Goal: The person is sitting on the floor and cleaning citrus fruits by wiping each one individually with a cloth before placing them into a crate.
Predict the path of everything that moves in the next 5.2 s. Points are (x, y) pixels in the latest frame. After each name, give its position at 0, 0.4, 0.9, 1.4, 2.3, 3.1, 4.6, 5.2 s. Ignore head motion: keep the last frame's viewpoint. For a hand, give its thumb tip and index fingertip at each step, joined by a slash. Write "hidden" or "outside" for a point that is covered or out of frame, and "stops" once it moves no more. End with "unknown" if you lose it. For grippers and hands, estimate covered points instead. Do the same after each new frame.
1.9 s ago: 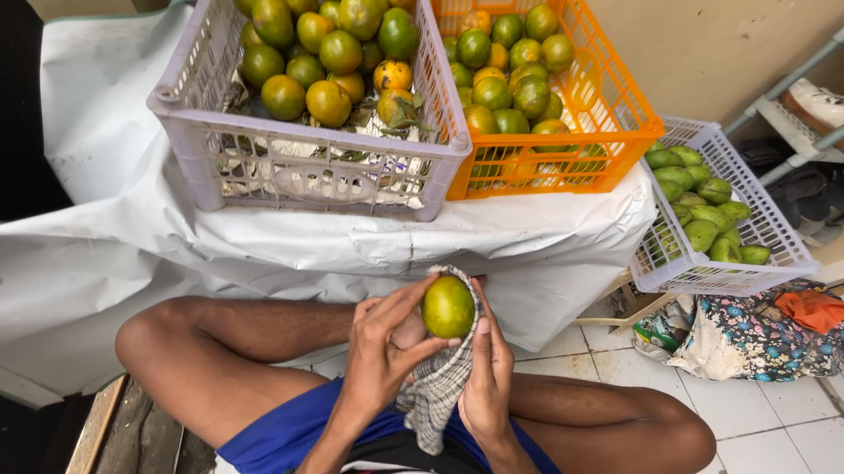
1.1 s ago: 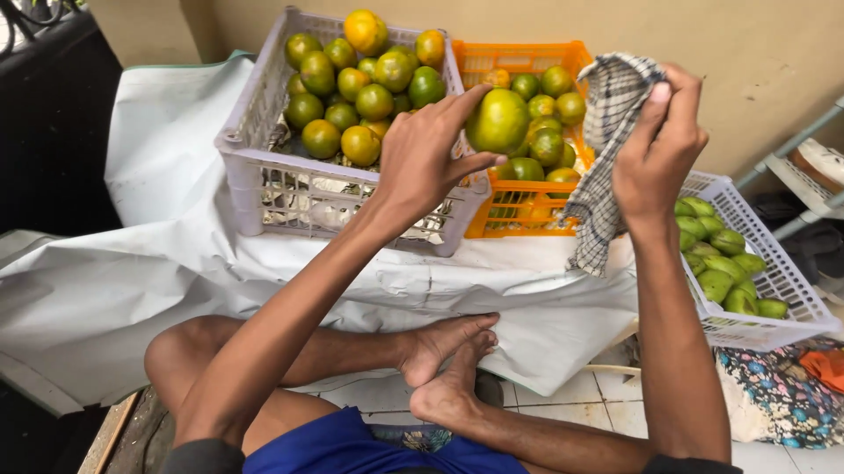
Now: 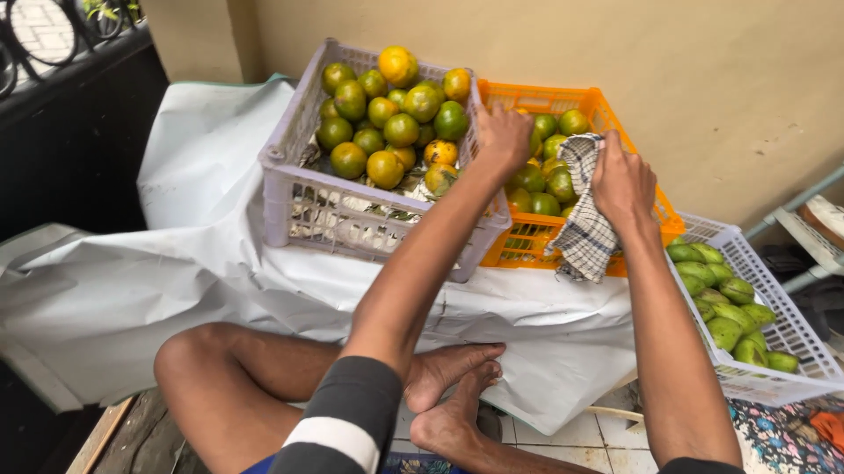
checkered cloth: (584, 211) (589, 213) (589, 213) (582, 214) (584, 216) (615, 200) (441, 426) (443, 427)
green citrus fruit: (527, 138) (516, 145) (503, 154) stops
yellow-green citrus fruit: (348, 161) (348, 161) (348, 161) (348, 161) (352, 162) (429, 47) (455, 380) (447, 371)
left hand: (521, 135)/(518, 130) (520, 141)/(512, 142) (499, 124)/(500, 120) (368, 100)/(361, 72) (339, 172)/(350, 139) (432, 67)/(412, 25) (449, 412)/(448, 359) (449, 409)/(437, 343)
right hand: (605, 149)/(608, 143) (603, 151)/(602, 151) (604, 152)/(605, 155) (595, 151)/(597, 156) (589, 154)/(595, 157) (669, 133)/(660, 140) (489, 379)/(458, 340) (475, 396)/(472, 351)

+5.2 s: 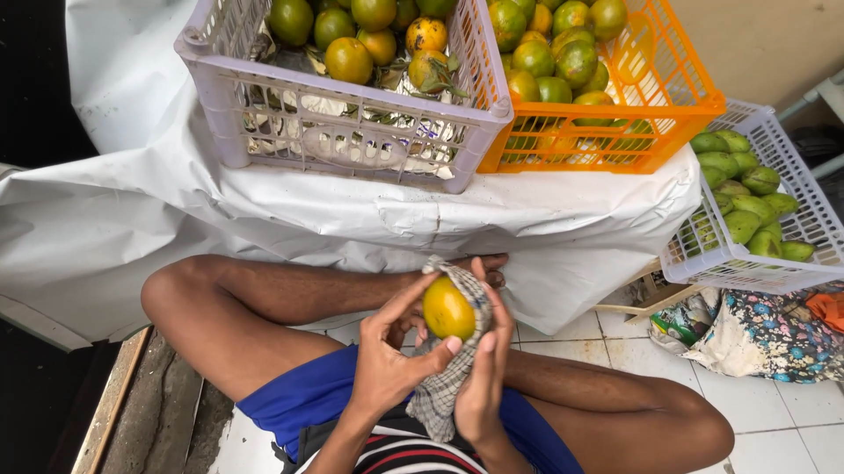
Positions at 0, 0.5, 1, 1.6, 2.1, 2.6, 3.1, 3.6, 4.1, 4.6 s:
checkered cloth: (448, 369) (452, 360) (454, 280) (443, 353) (461, 290) (443, 290) (436, 296) (434, 292) (437, 340) (438, 367)
yellow-green citrus fruit: (450, 309) (453, 308) (456, 319) (458, 304) (446, 324) (417, 312) (409, 295) (410, 291) (431, 304) (443, 317)
left hand: (455, 348)/(438, 273) (460, 345)/(432, 271) (463, 351)/(442, 286) (461, 348)/(452, 277) (456, 356)/(451, 293) (439, 340)/(432, 273) (429, 336)/(413, 267) (428, 332)/(408, 266) (442, 344)/(425, 275) (450, 354)/(442, 289)
right hand: (485, 333)/(479, 281) (490, 318)/(473, 267) (498, 306)/(481, 263) (493, 301)/(475, 268) (474, 335)/(467, 289) (445, 336)/(443, 288) (442, 347)/(439, 292) (437, 346)/(435, 293) (455, 331)/(467, 281) (478, 322)/(470, 274)

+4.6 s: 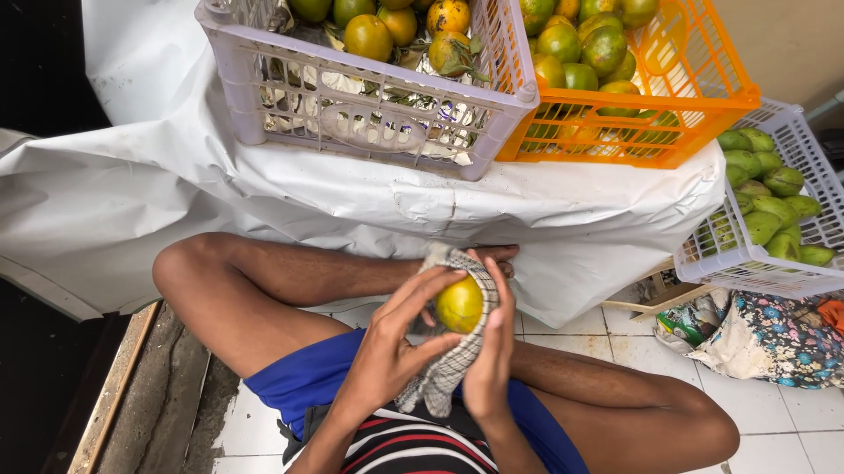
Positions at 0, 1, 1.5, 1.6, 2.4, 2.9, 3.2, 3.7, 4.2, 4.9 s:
checkered cloth: (452, 353) (493, 302) (473, 290) (481, 295) (447, 282) (449, 339) (477, 296) (469, 308) (434, 350) (463, 284)
yellow-green citrus fruit: (460, 303) (480, 318) (458, 319) (466, 317) (425, 295) (445, 306) (455, 326) (450, 319) (450, 292) (464, 327)
left hand: (465, 341)/(461, 275) (476, 354)/(486, 291) (458, 358)/(465, 288) (464, 361)/(472, 286) (444, 326)/(431, 264) (452, 347)/(447, 275) (450, 367)/(465, 301) (459, 364)/(461, 292) (449, 336)/(441, 255) (461, 368)/(469, 298)
right hand: (495, 310)/(489, 261) (512, 307)/(494, 255) (480, 312)/(477, 265) (504, 300)/(479, 256) (441, 320)/(449, 278) (479, 315)/(471, 265) (472, 313)/(469, 275) (477, 330)/(478, 274) (465, 348)/(467, 296) (488, 321)/(475, 274)

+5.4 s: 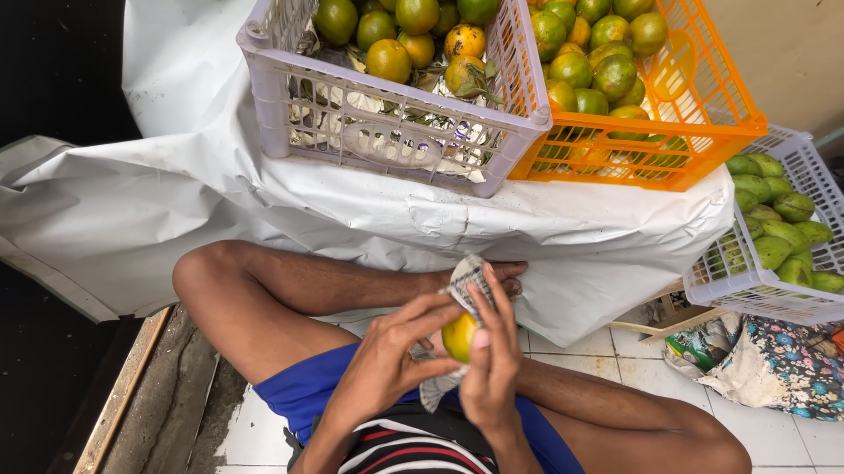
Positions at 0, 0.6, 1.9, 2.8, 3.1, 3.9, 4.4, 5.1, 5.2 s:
checkered cloth: (466, 290) (475, 291) (453, 368) (455, 315) (468, 328) (435, 374) (443, 382) (468, 353) (456, 366)
yellow-green citrus fruit: (460, 337) (471, 337) (469, 319) (450, 293) (452, 330) (447, 300) (450, 307) (466, 328) (459, 314)
left hand: (460, 371)/(464, 309) (469, 375)/(470, 305) (470, 366)/(462, 280) (455, 349)/(447, 276) (462, 373)/(458, 296) (448, 350)/(434, 266) (460, 359)/(439, 270) (466, 374)/(463, 288) (466, 360)/(455, 275)
right hand: (481, 333)/(469, 285) (501, 331)/(491, 279) (511, 340)/(495, 281) (451, 389)/(439, 320) (500, 350)/(500, 323) (460, 369)/(480, 313) (475, 376)/(489, 306) (513, 358)/(501, 283) (497, 357)/(500, 288)

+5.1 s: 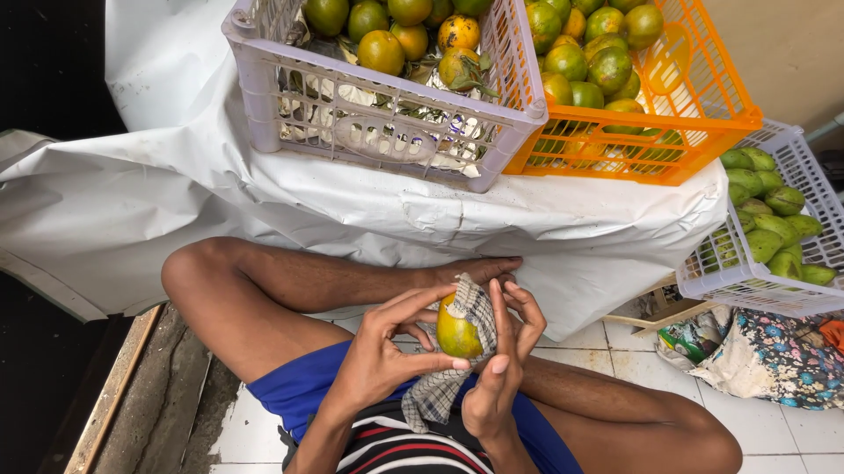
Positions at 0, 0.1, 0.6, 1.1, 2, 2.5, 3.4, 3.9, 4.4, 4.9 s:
checkered cloth: (462, 353) (449, 366) (456, 310) (459, 302) (444, 357) (445, 367) (457, 324) (426, 359) (469, 316) (456, 325)
yellow-green citrus fruit: (459, 328) (452, 314) (463, 356) (442, 330) (448, 299) (457, 322) (458, 298) (445, 297) (461, 351) (447, 337)
left hand: (460, 374)/(456, 287) (459, 360)/(448, 274) (453, 395)/(462, 332) (449, 363)/(444, 294) (456, 346)/(438, 265) (456, 373)/(442, 283) (456, 355)/(452, 283) (452, 343)/(431, 266) (453, 390)/(455, 314) (452, 375)/(452, 295)
right hand: (506, 357)/(494, 282) (490, 356)/(493, 287) (512, 350)/(468, 292) (467, 370)/(451, 296) (488, 343)/(477, 283) (486, 358)/(489, 303) (465, 388)/(443, 312) (493, 360)/(458, 308) (523, 360)/(487, 299) (502, 372)/(460, 299)

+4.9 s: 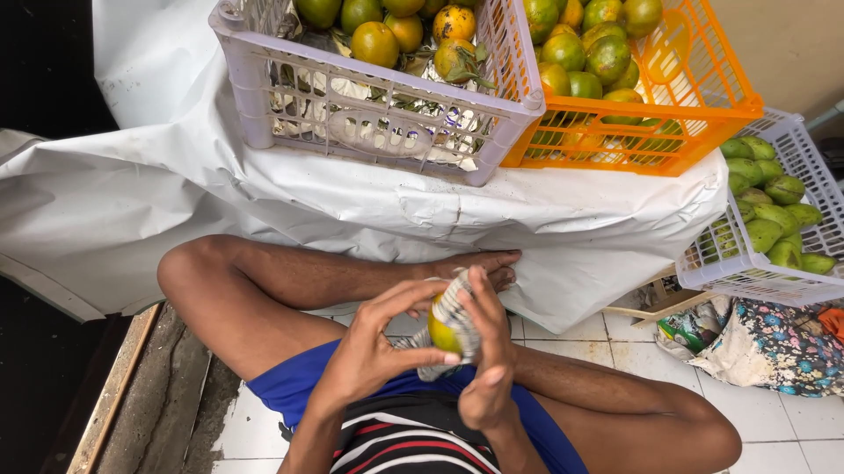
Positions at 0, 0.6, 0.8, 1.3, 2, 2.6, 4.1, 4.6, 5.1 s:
checkered cloth: (455, 316) (464, 312) (485, 313) (459, 354) (471, 308) (447, 363) (467, 302) (467, 308) (457, 287)
yellow-green citrus fruit: (446, 328) (453, 319) (465, 315) (460, 316) (466, 335) (460, 306) (470, 333) (453, 335) (449, 316)
left hand: (451, 366)/(450, 286) (462, 363)/(456, 284) (466, 364)/(459, 282) (460, 363)/(454, 278) (457, 373)/(458, 294) (465, 355)/(446, 269) (458, 377)/(459, 300) (454, 372)/(454, 293) (458, 363)/(456, 281)
right hand: (501, 363)/(459, 290) (492, 360)/(474, 283) (518, 350)/(497, 292) (518, 345)/(480, 287) (503, 360)/(489, 284) (507, 360)/(496, 284) (527, 330)/(472, 273) (502, 353)/(463, 284) (478, 359)/(454, 291)

